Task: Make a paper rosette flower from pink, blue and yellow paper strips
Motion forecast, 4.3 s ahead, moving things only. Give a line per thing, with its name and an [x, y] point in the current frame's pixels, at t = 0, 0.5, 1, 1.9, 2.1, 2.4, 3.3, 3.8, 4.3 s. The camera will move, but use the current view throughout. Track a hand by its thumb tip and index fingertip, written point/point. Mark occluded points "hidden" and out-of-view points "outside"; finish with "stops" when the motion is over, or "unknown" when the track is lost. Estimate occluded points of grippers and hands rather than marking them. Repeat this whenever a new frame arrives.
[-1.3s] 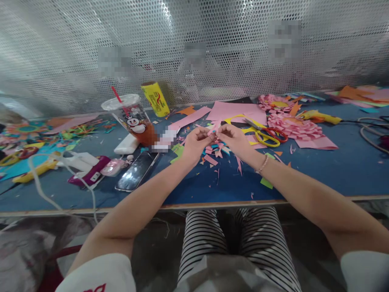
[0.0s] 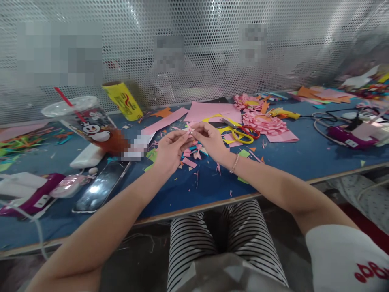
small pink paper strip piece: [188, 129] [191, 134] [194, 135] [194, 135] [193, 136] [192, 135] [187, 135] [192, 136] [188, 136]
left hand: [191, 135]/[188, 134] [189, 137]/[185, 138] [194, 139]/[191, 141] [195, 143]/[193, 144] [195, 142]/[193, 141] [193, 139]/[189, 139] [189, 136]/[184, 139] [192, 140]/[191, 143] [192, 138]/[188, 137]

